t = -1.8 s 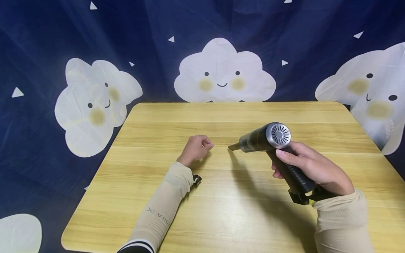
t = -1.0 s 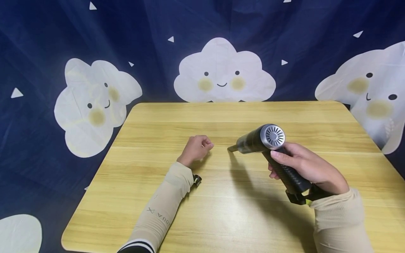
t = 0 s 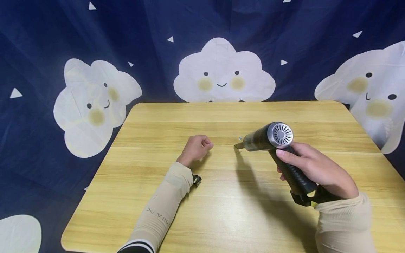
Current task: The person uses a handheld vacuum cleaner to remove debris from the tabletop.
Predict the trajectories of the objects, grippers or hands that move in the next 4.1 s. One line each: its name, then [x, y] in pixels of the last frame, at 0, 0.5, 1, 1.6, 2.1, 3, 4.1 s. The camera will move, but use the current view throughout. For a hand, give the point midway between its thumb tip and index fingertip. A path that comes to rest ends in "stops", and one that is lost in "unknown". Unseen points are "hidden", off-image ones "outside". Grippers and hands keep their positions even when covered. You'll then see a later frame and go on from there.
black handheld vacuum cleaner: [269, 139] [271, 139] [270, 140] [266, 141] [266, 138] [272, 131] [273, 130]
right hand: [278, 155] [279, 155] [277, 155] [273, 156] [273, 153] [277, 144] [278, 142]

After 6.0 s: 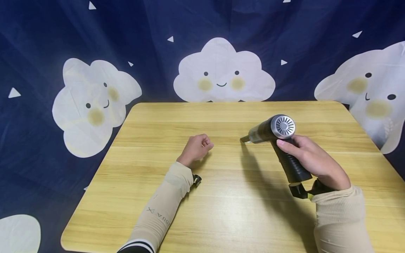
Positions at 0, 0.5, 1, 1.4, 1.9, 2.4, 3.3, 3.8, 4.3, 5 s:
black handheld vacuum cleaner: [272, 131] [273, 132] [273, 131] [274, 131] [275, 131] [275, 132] [276, 132] [276, 131] [279, 126] [280, 126]
right hand: [278, 144] [278, 144] [279, 144] [280, 143] [279, 144] [281, 145] [281, 145] [281, 144] [285, 140] [285, 139]

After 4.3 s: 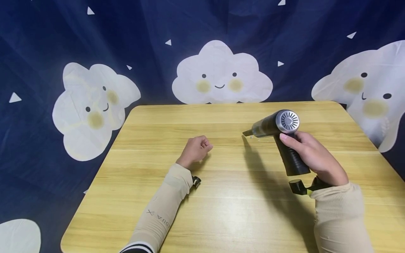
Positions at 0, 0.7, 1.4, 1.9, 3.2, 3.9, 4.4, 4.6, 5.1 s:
black handheld vacuum cleaner: [276, 126] [277, 126] [277, 127] [277, 126] [286, 127] [288, 128] [289, 128] [289, 128] [294, 128]
right hand: [282, 139] [282, 138] [281, 139] [281, 139] [291, 139] [293, 140] [295, 140] [296, 140] [300, 140]

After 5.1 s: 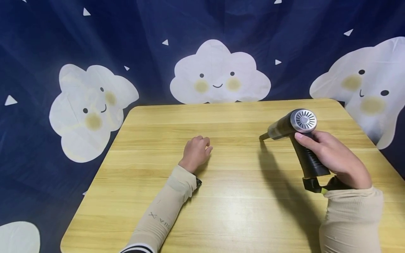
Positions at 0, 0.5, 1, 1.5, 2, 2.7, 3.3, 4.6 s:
black handheld vacuum cleaner: [292, 126] [296, 125] [299, 125] [298, 127] [293, 130] [288, 120] [275, 119] [295, 116]
right hand: [298, 138] [302, 138] [305, 139] [306, 140] [301, 142] [286, 130] [273, 130] [281, 124]

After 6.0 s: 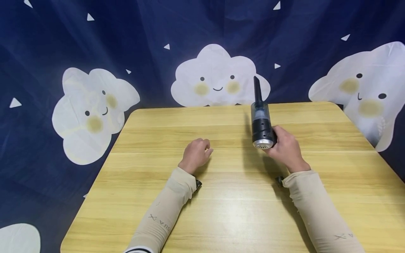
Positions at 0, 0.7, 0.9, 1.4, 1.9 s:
black handheld vacuum cleaner: [262, 128] [250, 140] [249, 142] [248, 145] [248, 150]
right hand: [266, 139] [258, 149] [256, 151] [254, 155] [254, 159]

